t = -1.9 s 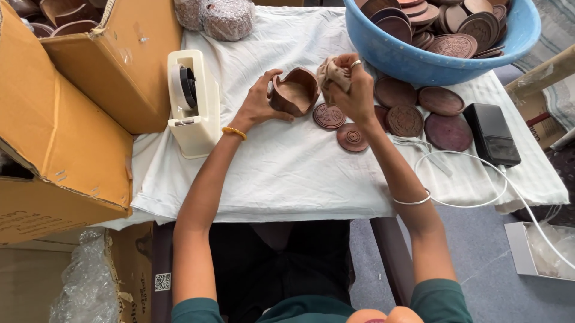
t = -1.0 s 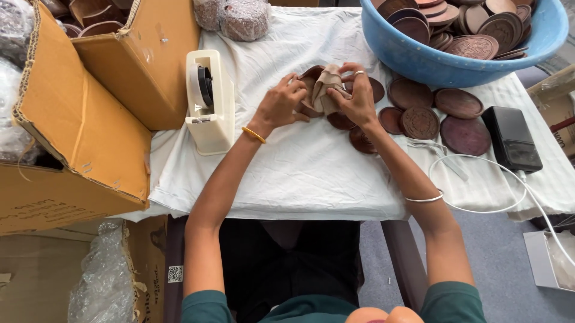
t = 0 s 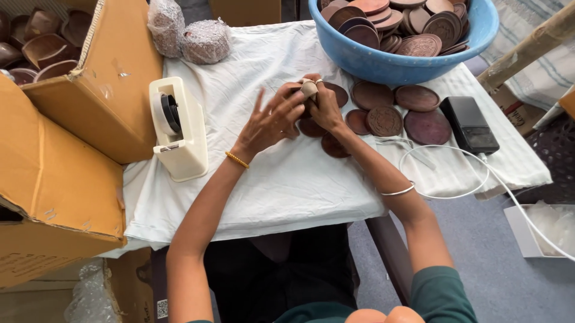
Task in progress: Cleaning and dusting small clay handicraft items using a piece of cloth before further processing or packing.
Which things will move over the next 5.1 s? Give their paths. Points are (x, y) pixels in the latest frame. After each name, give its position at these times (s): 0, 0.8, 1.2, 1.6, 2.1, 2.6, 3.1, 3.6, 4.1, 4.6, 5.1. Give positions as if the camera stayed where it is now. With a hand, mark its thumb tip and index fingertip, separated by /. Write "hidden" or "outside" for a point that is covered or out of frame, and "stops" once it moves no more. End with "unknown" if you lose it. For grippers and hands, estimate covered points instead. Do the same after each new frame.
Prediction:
round brown coaster holder: (299, 100) (284, 107) (283, 109) (286, 110) (266, 102) (272, 101) (274, 115) (274, 103) (268, 109) (268, 100) (267, 108)
beige dusting cloth: (308, 89) (304, 93) (305, 96) (304, 96) (280, 96) (284, 94) (281, 87) (286, 93) (276, 90) (286, 91) (271, 91)
left hand: (293, 123)/(301, 115) (295, 134)/(276, 105) (294, 137)/(276, 90) (298, 143)/(280, 102) (289, 132)/(262, 101) (291, 127)/(268, 102) (290, 127)/(270, 100) (287, 127)/(270, 105) (285, 124)/(266, 96) (281, 128)/(260, 103) (281, 128)/(265, 102)
right hand: (306, 96)/(305, 77) (302, 99)/(306, 81) (304, 103)/(306, 82) (301, 105)/(301, 81) (278, 100)/(284, 67) (286, 98)/(282, 79) (272, 109)/(266, 94) (288, 102)/(288, 76) (276, 103)/(272, 81) (291, 106)/(290, 76) (278, 101)/(268, 72)

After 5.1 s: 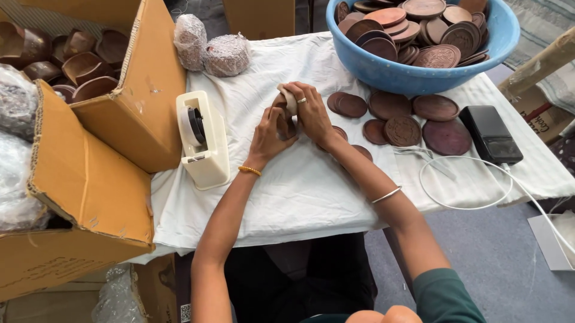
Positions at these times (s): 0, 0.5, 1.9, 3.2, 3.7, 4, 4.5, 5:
round brown coaster holder: (284, 115) (287, 107) (278, 101) (272, 101) (274, 100) (279, 99) (269, 100) (267, 99)
beige dusting cloth: (288, 100) (305, 97) (280, 122) (288, 122) (286, 119) (284, 114) (304, 103) (327, 83)
left hand: (298, 134)/(283, 109) (300, 136)/(282, 108) (280, 118)/(267, 98) (286, 124)/(264, 95) (283, 126)/(270, 99) (283, 129)/(274, 104) (283, 122)/(262, 95) (271, 127)/(263, 102)
right hand: (295, 109)/(286, 82) (308, 106)/(311, 87) (278, 131)/(277, 100) (288, 127)/(285, 113) (285, 127)/(286, 115) (283, 113)/(285, 115) (308, 106)/(308, 105) (323, 89)/(334, 85)

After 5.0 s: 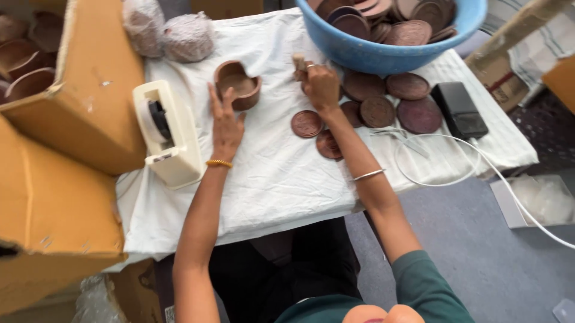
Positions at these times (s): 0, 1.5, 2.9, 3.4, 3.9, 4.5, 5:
round brown coaster holder: (237, 85) (272, 102) (275, 104) (274, 102) (273, 97) stops
beige dusting cloth: (299, 65) hidden (270, 101) (269, 81) (265, 103) stops
left hand: (245, 115)/(233, 89) (287, 126)/(250, 87) (292, 129)/(257, 88) (287, 124)/(263, 88) (280, 125)/(248, 78) (279, 123)/(264, 82) (278, 120)/(258, 81)
right hand: (295, 71)/(307, 66) (261, 107)/(263, 101) (275, 111)/(273, 104) (275, 98)/(268, 93) (279, 118)/(267, 112) (281, 101)/(282, 85) (275, 112)/(263, 104)

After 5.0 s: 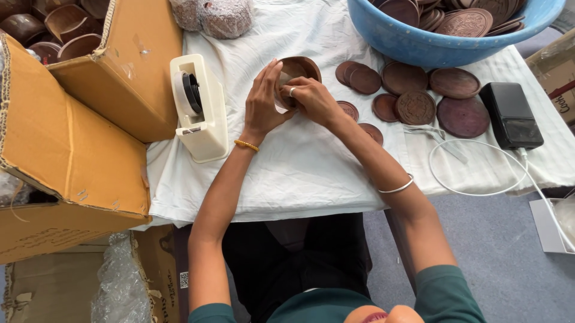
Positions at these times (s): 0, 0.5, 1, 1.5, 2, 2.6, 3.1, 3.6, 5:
beige dusting cloth: (285, 92) (295, 64) (290, 93) (288, 93) (287, 93) (290, 78) (293, 66) (292, 100) (283, 100)
right hand: (294, 98)/(283, 88) (295, 87)/(287, 76) (295, 102)/(291, 96) (299, 83)/(293, 70) (291, 106)/(287, 101) (300, 88)/(301, 82) (292, 90)/(286, 82) (293, 102)/(288, 96) (288, 114)/(282, 98)

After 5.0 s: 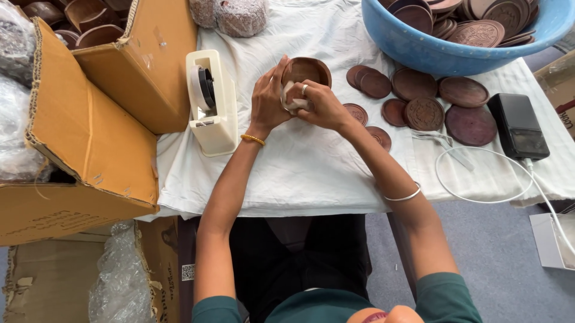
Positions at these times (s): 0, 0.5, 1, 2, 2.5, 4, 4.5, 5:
beige dusting cloth: (293, 97) (313, 55) (320, 84) (317, 56) (315, 79) (318, 100) (354, 50) (348, 41)
left hand: (303, 98)/(282, 56) (300, 106)/(305, 67) (302, 106)/(285, 59) (303, 101)/(313, 68) (302, 104)/(278, 58) (312, 115)/(289, 72) (290, 96)/(283, 79) (291, 96)/(283, 65)
right hand: (297, 112)/(292, 95) (319, 76)/(311, 66) (317, 76)/(325, 65) (317, 69)/(319, 53) (312, 76)/(325, 68) (334, 101)/(322, 97) (362, 61)/(362, 50) (350, 60)/(351, 45)

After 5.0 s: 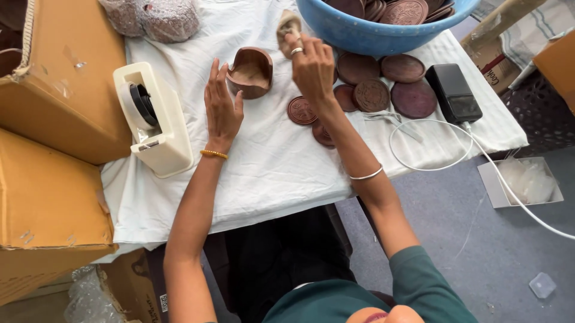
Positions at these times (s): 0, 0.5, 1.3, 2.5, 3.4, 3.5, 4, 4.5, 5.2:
beige dusting cloth: (287, 30) (253, 105) (224, 82) (219, 81) (328, 157) (332, 154) (312, 172) (317, 183) (318, 176)
carved brown coaster: (371, 95) (371, 95) (377, 85) (244, 65) (264, 94) stops
carved reddish-brown coaster: (404, 13) (404, 13) (404, 13) (404, 13) (404, 13) (404, 13) outside outside outside
plain dark brown coaster: (345, 6) (345, 6) (345, 6) (345, 6) (345, 6) (345, 6) (345, 6) (345, 6) outside
left hand: (240, 95)/(224, 64) (250, 95)/(245, 74) (218, 87)/(207, 68) (215, 89)/(200, 72) (314, 144)/(326, 129) (320, 149)/(331, 132) (299, 163)/(314, 145) (307, 168)/(316, 156) (301, 168)/(314, 151)
right hand: (293, 49)/(291, 34) (245, 97)/(249, 82) (345, 100)/(369, 70) (242, 78)/(234, 49) outside/(366, 1) (364, 10)/(386, 16) outside/(434, 6) outside (358, 5)/outside

